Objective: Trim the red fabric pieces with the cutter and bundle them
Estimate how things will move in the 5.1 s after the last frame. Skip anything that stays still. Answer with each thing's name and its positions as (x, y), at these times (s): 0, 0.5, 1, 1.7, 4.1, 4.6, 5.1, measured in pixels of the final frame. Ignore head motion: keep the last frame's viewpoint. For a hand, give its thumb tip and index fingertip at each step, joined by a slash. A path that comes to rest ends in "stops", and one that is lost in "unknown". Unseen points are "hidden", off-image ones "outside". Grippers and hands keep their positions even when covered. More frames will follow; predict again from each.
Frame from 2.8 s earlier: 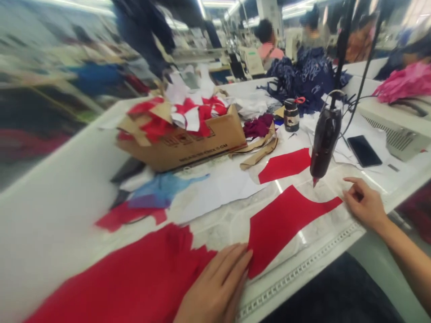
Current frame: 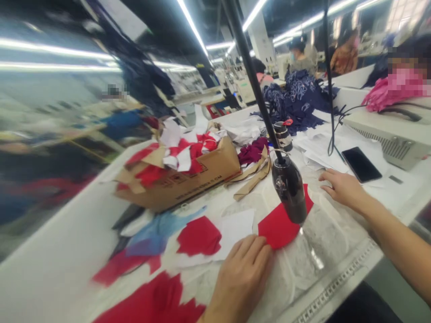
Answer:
red fabric piece: (281, 223) (283, 266) (280, 311) (288, 271) (266, 267) stops
sheer red fabric piece: hidden hidden hidden hidden hidden (262, 280) (292, 269)
right hand: (325, 186)/(321, 183) (294, 275)/(281, 276) (326, 236)/(317, 238) (318, 241)/(303, 236) (298, 282)/(287, 266) (269, 322)/outside (312, 272)/(316, 276)

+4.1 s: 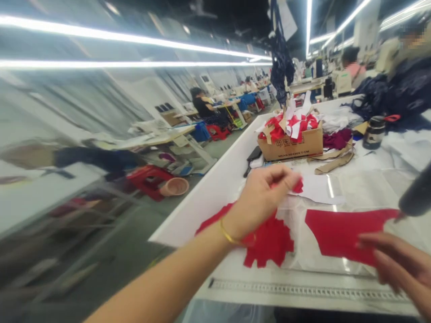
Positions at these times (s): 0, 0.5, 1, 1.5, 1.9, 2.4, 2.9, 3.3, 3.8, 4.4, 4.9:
black hanging electric cutter: (418, 193) (418, 193) (418, 193) (418, 193) (418, 193) (418, 193) (418, 193) (418, 193) (418, 193) outside outside
sheer red fabric piece: hidden (344, 238) (368, 249) (369, 257) (379, 257) (371, 282) (355, 244) (353, 240) (350, 237) (341, 228) (341, 228)
left hand: (291, 161)/(288, 177) (363, 288)/(370, 283) (368, 266)/(367, 248) (376, 260)/(374, 244) (398, 286)/(374, 274) (344, 249)/(335, 250) (330, 220)/(319, 226) (330, 218)/(320, 225) (327, 216)/(321, 215) (413, 254)/(402, 219) (430, 257)/(413, 220)
right hand: (390, 258)/(374, 241) (359, 264)/(369, 287) (406, 260)/(401, 270) (415, 248)/(402, 246) (430, 247)/(417, 241) outside (399, 224)/(397, 226) (398, 214)/(401, 219) (417, 195)/(412, 193) (419, 171)/outside (425, 164)/outside

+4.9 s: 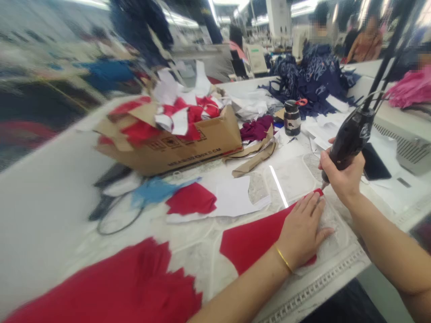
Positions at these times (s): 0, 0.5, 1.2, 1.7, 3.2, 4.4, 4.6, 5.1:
black hanging electric cutter: (350, 140) (349, 142) (366, 182) (370, 218) hidden (325, 257) (325, 258) (241, 192)
left hand: (336, 232)/(325, 200) (336, 232)/(325, 200) (313, 295)/(304, 241) (315, 297)/(306, 242) (215, 298)/(243, 264) (215, 294)/(242, 262) (209, 301)/(239, 268) (227, 298)/(243, 272)
right hand: (319, 152)/(331, 147) (319, 153)/(329, 149) (318, 197)/(325, 186) (317, 235)/(321, 215) unknown

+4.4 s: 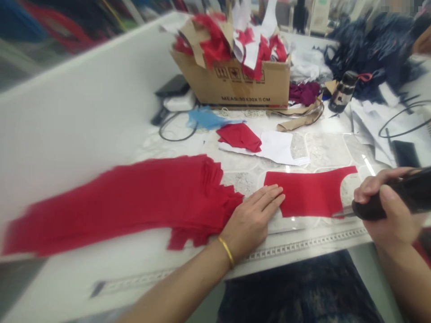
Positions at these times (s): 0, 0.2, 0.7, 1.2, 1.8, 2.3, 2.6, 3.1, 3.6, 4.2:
black hanging electric cutter: (401, 196) (400, 196) (335, 127) (308, 120) (309, 132) (327, 146) (331, 164) (346, 148) (330, 126) (353, 131)
left hand: (261, 210)/(284, 196) (260, 211)/(283, 198) (273, 215)/(285, 203) (270, 216)/(283, 203) (275, 218)/(284, 206) (281, 233)/(287, 225) (281, 241)/(287, 234) (273, 222)/(286, 210) (266, 216)/(282, 201) (262, 216)/(283, 201)
right hand: (380, 187)/(391, 176) (381, 185)/(394, 174) (294, 134)/(300, 127) (266, 125)/(276, 122) (260, 144)/(271, 136) (276, 159)/(285, 146) (285, 170)/(294, 154) (303, 148)/(315, 134) (293, 129)/(302, 124) (319, 132)/(324, 128)

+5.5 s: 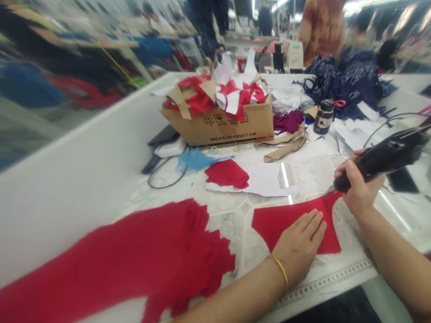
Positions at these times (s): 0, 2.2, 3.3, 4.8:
black hanging electric cutter: (378, 161) (367, 181) hidden hidden
red fabric piece: (293, 224) (283, 260) (158, 258) (288, 239)
sheer red fabric piece: (293, 224) (283, 260) (158, 258) (288, 239)
left hand: (313, 239)/(325, 223) outside outside outside/(242, 317)
right hand: (345, 161)/(352, 154) (279, 220)/(268, 219) (187, 289)/(180, 300) (307, 191)/(310, 190)

